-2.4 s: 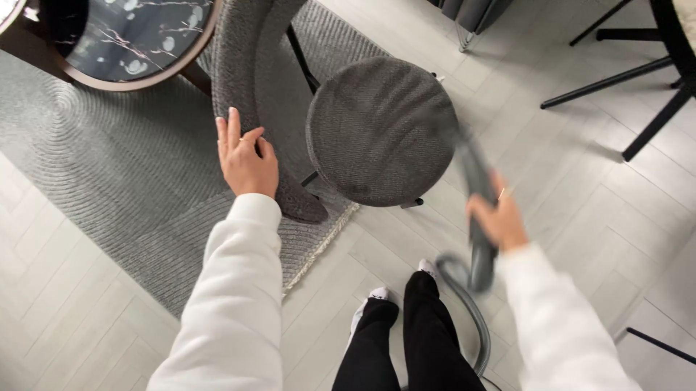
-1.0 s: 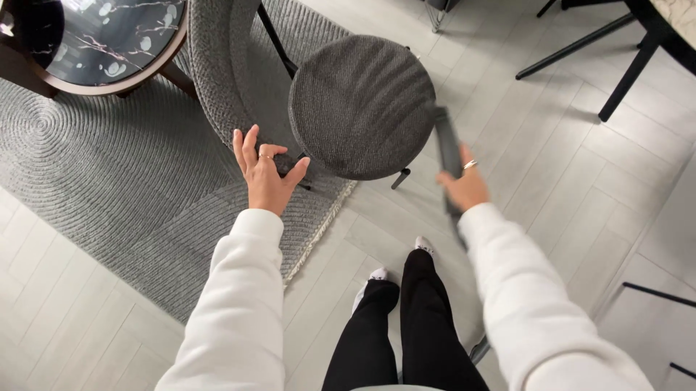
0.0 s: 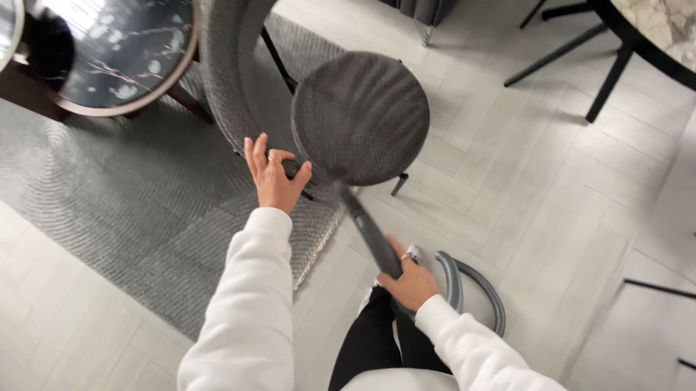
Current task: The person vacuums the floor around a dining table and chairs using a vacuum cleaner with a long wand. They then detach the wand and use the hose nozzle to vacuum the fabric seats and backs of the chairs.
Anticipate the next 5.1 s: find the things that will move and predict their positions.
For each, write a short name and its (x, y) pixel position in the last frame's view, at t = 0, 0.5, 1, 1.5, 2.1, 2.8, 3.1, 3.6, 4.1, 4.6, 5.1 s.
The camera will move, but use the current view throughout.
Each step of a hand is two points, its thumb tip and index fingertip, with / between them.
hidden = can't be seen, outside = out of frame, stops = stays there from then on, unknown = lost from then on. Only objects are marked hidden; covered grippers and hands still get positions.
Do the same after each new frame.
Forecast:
grey vacuum hose handle with nozzle: (376, 241) (428, 166) (434, 149) (502, 164) (665, 165) outside outside outside outside outside outside
grey fabric chair with curved back: (321, 114) (309, 111) (321, 115) (387, 75) (499, 26) outside outside outside stops
left hand: (309, 168)/(289, 160) (247, 146)/(222, 140) (252, 108)/(236, 110) (341, 79)/(318, 60) (498, 25)/(444, 10) outside outside (560, 11)/outside outside outside outside
right hand: (376, 278)/(391, 238) (422, 210)/(447, 186) (415, 197)/(447, 177) (457, 216)/(500, 205) (590, 212)/(648, 212) (630, 175)/(690, 177) (627, 173)/(684, 178) (667, 164)/outside outside outside outside

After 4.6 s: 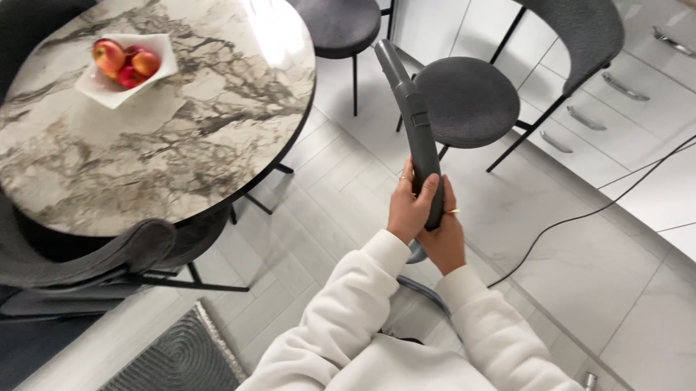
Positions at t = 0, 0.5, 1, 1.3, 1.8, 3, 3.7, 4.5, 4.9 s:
grey vacuum hose handle with nozzle: (419, 133) (448, 64) (451, 55) (479, 42) (472, 45) (450, 92) (500, 47) (502, 52) (509, 63)
left hand: (434, 174)/(408, 153) (454, 78)/(438, 76) (446, 78)/(441, 78) (428, 93)/(425, 90) (427, 136)/(431, 121) (470, 100)/(447, 105) (509, 53)/(488, 55) (508, 58)/(486, 61) (513, 68)/(500, 64)
right hand: (411, 223)/(447, 179) (433, 118)/(467, 85) (440, 85)/(467, 62) (470, 64)/(491, 45) (468, 63)/(482, 45) (508, 66)/(516, 54) (597, 40)/(622, 13) stops

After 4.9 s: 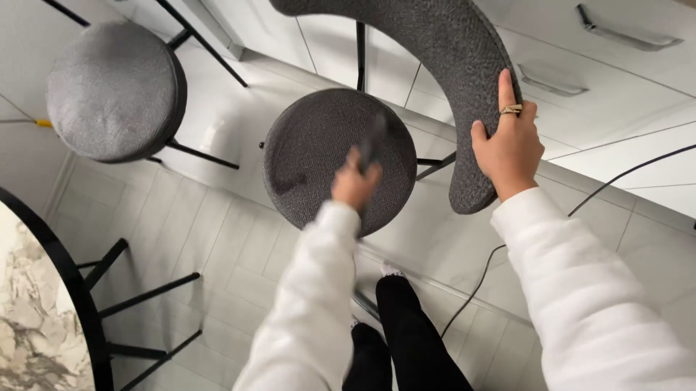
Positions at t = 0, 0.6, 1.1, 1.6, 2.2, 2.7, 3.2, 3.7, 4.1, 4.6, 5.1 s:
grey vacuum hose handle with nozzle: (368, 150) (287, 187) (364, 263) (360, 264) (365, 260) (365, 251) (355, 252) (278, 149) (302, 144) (293, 160) (332, 191)
grey fabric chair with curved back: (381, 141) (380, 151) (379, 160) (376, 158) (375, 155) (375, 155) (373, 154) (372, 151) (370, 145) (371, 144) (372, 139)
left hand: (375, 166)/(359, 147) (306, 212)/(282, 200) (372, 291)/(350, 262) (367, 298)/(351, 264) (371, 292)/(355, 261) (370, 280)/(355, 252) (361, 288)/(343, 254) (292, 172)/(268, 158) (311, 159)/(294, 144) (305, 179)/(283, 162) (341, 221)/(326, 202)

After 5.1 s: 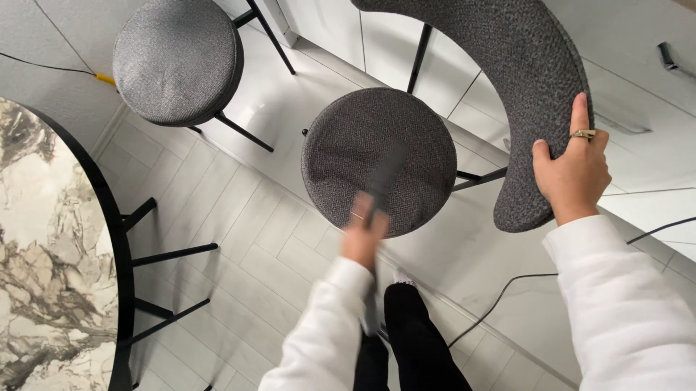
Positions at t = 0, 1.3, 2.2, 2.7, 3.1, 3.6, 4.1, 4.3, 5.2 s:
grey vacuum hose handle with nozzle: (378, 187) (327, 214) (410, 280) (399, 284) (338, 260) (415, 270) (402, 260) (420, 245) (442, 159)
grey fabric chair with curved back: (422, 144) (418, 153) (417, 166) (417, 168) (416, 165) (419, 161) (411, 153) (413, 152) (419, 156)
left hand: (383, 217)/(370, 197) (340, 235)/(319, 218) (415, 311)/(399, 279) (407, 314)/(390, 285) (354, 276)/(328, 260) (427, 309)/(399, 277) (435, 300)/(388, 275) (449, 288)/(402, 261) (453, 192)/(423, 179)
right hand: (542, 142)/(584, 97) (540, 141)/(578, 97) (543, 140)/(578, 97) (542, 137)/(576, 97) (541, 130)/(574, 91) (546, 133)/(582, 85) (497, 137)/(528, 115) (505, 134)/(526, 119) (523, 117)/(534, 105)

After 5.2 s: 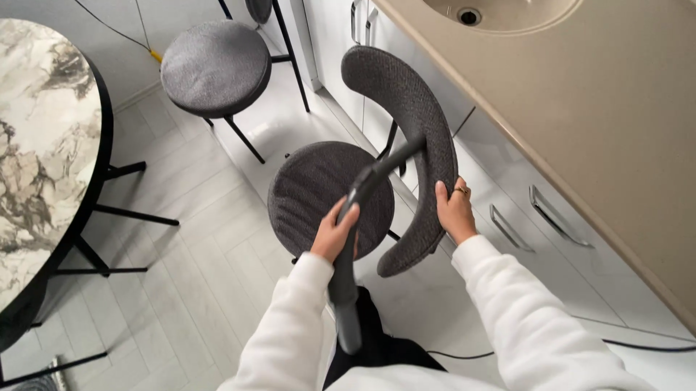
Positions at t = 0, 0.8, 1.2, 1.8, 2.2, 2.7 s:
grey vacuum hose handle with nozzle: (364, 185) (233, 252) (227, 246) (266, 283) (270, 303) (234, 371)
grey fabric chair with curved back: (363, 187) (363, 172) (361, 163) (327, 154) (283, 158) (232, 196)
left hand: (360, 208)/(350, 197) (248, 287)/(218, 276) (246, 280)/(220, 273) (306, 302)/(272, 315) (314, 313)/(279, 333) (290, 377)/outside
right hand: (440, 184)/(456, 181) (429, 138)/(452, 130) (426, 117)/(435, 131) (372, 129)/(376, 131) (305, 99)/(312, 99) (230, 166)/(238, 173)

